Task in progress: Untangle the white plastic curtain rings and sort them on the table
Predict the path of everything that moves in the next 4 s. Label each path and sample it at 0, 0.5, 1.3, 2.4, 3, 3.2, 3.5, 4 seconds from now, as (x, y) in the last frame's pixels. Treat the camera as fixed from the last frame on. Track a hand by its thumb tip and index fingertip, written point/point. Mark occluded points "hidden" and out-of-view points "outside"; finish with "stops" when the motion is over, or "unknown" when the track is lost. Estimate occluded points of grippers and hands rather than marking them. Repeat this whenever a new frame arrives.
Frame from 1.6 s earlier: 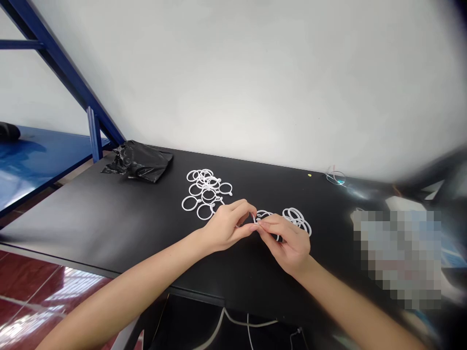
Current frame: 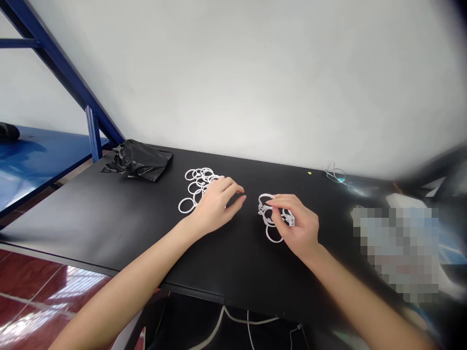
white plastic curtain ring: (267, 202) (259, 210) (252, 204) (247, 208) (207, 177) hidden hidden hidden
white plastic curtain ring: hidden hidden hidden hidden hidden (277, 212) (268, 211) (252, 199)
left hand: (243, 197)/(244, 194) (259, 214)/(261, 218) (248, 193)/(248, 210) (257, 214)/(257, 200) (215, 185)/(211, 182) (221, 184)/(219, 180) (252, 206)/(252, 199) (251, 197)/(244, 209)
right hand: (275, 208)/(269, 208) (270, 215)/(261, 215) (264, 218)/(263, 212) (267, 211)/(261, 208) (273, 207)/(269, 206) (273, 211)/(267, 210) (274, 203)/(270, 204) (268, 212)/(264, 205)

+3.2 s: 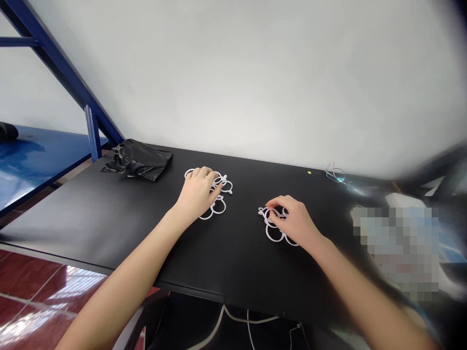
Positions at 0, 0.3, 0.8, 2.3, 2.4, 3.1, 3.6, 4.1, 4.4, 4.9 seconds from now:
white plastic curtain ring: (277, 212) (268, 210) (251, 199) (214, 182) hidden hidden hidden hidden hidden hidden
white plastic curtain ring: (269, 216) hidden hidden (266, 216) (266, 216) (260, 212) (255, 213) (251, 210) (246, 202) (209, 179)
left hand: (220, 184)/(219, 180) (252, 206)/(252, 198) (250, 196)/(244, 209) (224, 189)/(219, 184) (224, 190)/(220, 185) (268, 224)/(269, 202) (264, 223)/(265, 206) (260, 217)/(264, 210) (253, 211)/(253, 192) (219, 183)/(216, 174)
right hand: (273, 210)/(267, 209) (274, 203)/(270, 203) (268, 211)/(264, 205) (270, 208)/(267, 206) (270, 208)/(267, 206) (265, 207)/(264, 206) (268, 212)/(262, 207) (267, 213)/(262, 212) (267, 212)/(264, 203) (269, 219)/(262, 220)

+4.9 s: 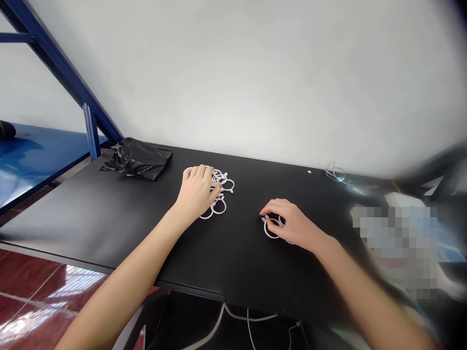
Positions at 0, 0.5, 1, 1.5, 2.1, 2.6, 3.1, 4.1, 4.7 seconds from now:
white plastic curtain ring: (272, 227) (259, 218) (251, 211) (248, 213) (216, 186) hidden hidden hidden hidden
white plastic curtain ring: hidden hidden hidden hidden hidden hidden (288, 208) (269, 208) (258, 211)
white plastic curtain ring: hidden hidden hidden hidden (292, 234) (302, 240) (281, 225) (274, 224) (274, 224)
left hand: (219, 182)/(216, 173) (232, 187)/(231, 179) (260, 222)/(259, 212) (259, 224)/(254, 210) (227, 192)/(231, 184) (229, 189)/(231, 185) (235, 190)/(238, 191) (264, 216)/(265, 219) (265, 220)/(260, 223)
right hand: (269, 218)/(262, 219) (266, 209)/(263, 210) (267, 213)/(264, 206) (262, 213)/(259, 214) (287, 207)/(285, 203) (292, 213)/(294, 194) (283, 216)/(283, 205) (264, 216)/(265, 198) (262, 221)/(255, 216)

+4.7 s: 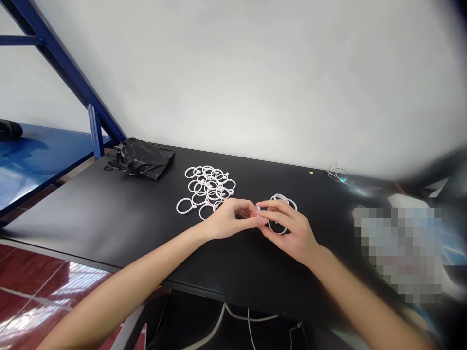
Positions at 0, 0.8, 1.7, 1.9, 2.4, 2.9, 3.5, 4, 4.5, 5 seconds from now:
white plastic curtain ring: (259, 211) (258, 218) (218, 186) hidden hidden hidden hidden hidden hidden hidden
white plastic curtain ring: hidden hidden hidden hidden hidden (264, 214) (261, 214) (255, 218) (253, 215) (228, 201)
white plastic curtain ring: hidden hidden (284, 207) (285, 204) (282, 198) stops
left hand: (267, 221)/(261, 223) (266, 234)/(264, 213) (228, 192)/(226, 185) (230, 190)/(229, 182) (264, 222)/(269, 201) (272, 238)/(272, 205) (266, 221)/(270, 201) (266, 220)/(263, 218) (263, 217)/(257, 206) (235, 199)/(232, 195)
right hand: (263, 222)/(256, 216) (267, 221)/(259, 218) (293, 203)/(286, 196) (293, 198)/(287, 192) (285, 201)/(283, 197) (268, 210)/(263, 206) (272, 218)/(266, 209) (271, 217)/(263, 215) (285, 201)/(279, 195) (288, 199)/(283, 195)

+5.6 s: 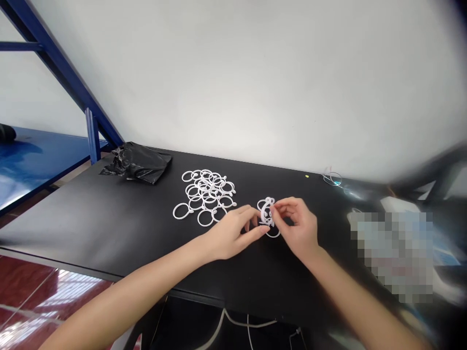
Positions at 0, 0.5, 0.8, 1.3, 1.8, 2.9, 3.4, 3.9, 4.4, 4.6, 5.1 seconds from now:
white plastic curtain ring: (266, 210) (254, 217) (252, 216) (252, 225) (231, 208) (231, 210) (231, 210) hidden hidden hidden hidden
white plastic curtain ring: (265, 206) (265, 206) (265, 206) (265, 206) (265, 206) (263, 220) (253, 211) (254, 216) (253, 216) (238, 203) (237, 202)
left hand: (266, 225)/(262, 224) (252, 206)/(245, 225) (257, 212)/(256, 216) (257, 222)/(255, 234) (241, 206)/(233, 200) (259, 218)/(258, 217) (260, 221)/(259, 205) (263, 223)/(265, 215) (259, 219)/(264, 210) (242, 208)/(250, 196) (241, 209)/(247, 203)
right hand: (273, 208)/(277, 205) (267, 217)/(264, 213) (267, 222)/(264, 221) (262, 231)/(255, 231) (280, 208)/(270, 206) (263, 217)/(265, 221) (256, 226)/(254, 228) (265, 217)/(262, 212) (269, 213)/(263, 212) (278, 204)/(276, 201) (275, 208)/(275, 212)

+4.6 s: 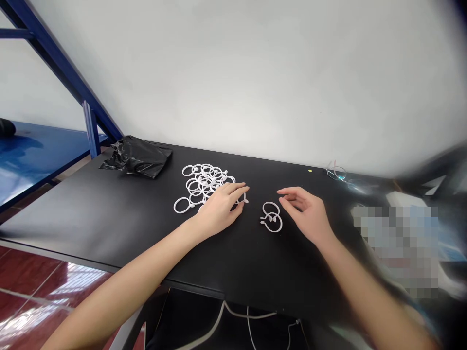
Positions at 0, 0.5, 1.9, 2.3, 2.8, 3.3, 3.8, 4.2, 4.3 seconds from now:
white plastic curtain ring: (271, 209) (272, 209) (257, 212) (255, 212) (251, 208) (239, 203) hidden hidden hidden
white plastic curtain ring: (273, 223) (273, 223) (273, 223) (273, 223) (273, 223) (267, 214) (258, 218) (257, 213) (256, 213)
left hand: (243, 202)/(251, 191) (242, 203)/(248, 198) (261, 221)/(272, 197) (263, 222)/(269, 204) (259, 216)/(264, 196) (243, 207)/(253, 192) (268, 232)/(268, 208) (264, 223)/(270, 204) (263, 223)/(270, 211)
right hand: (279, 199)/(277, 195) (277, 203)/(276, 207) (265, 208)/(261, 212) (270, 215)/(265, 209) (271, 209)/(266, 201) (260, 215)/(253, 209) (267, 214)/(264, 211) (268, 210)/(265, 209) (269, 210)/(265, 209)

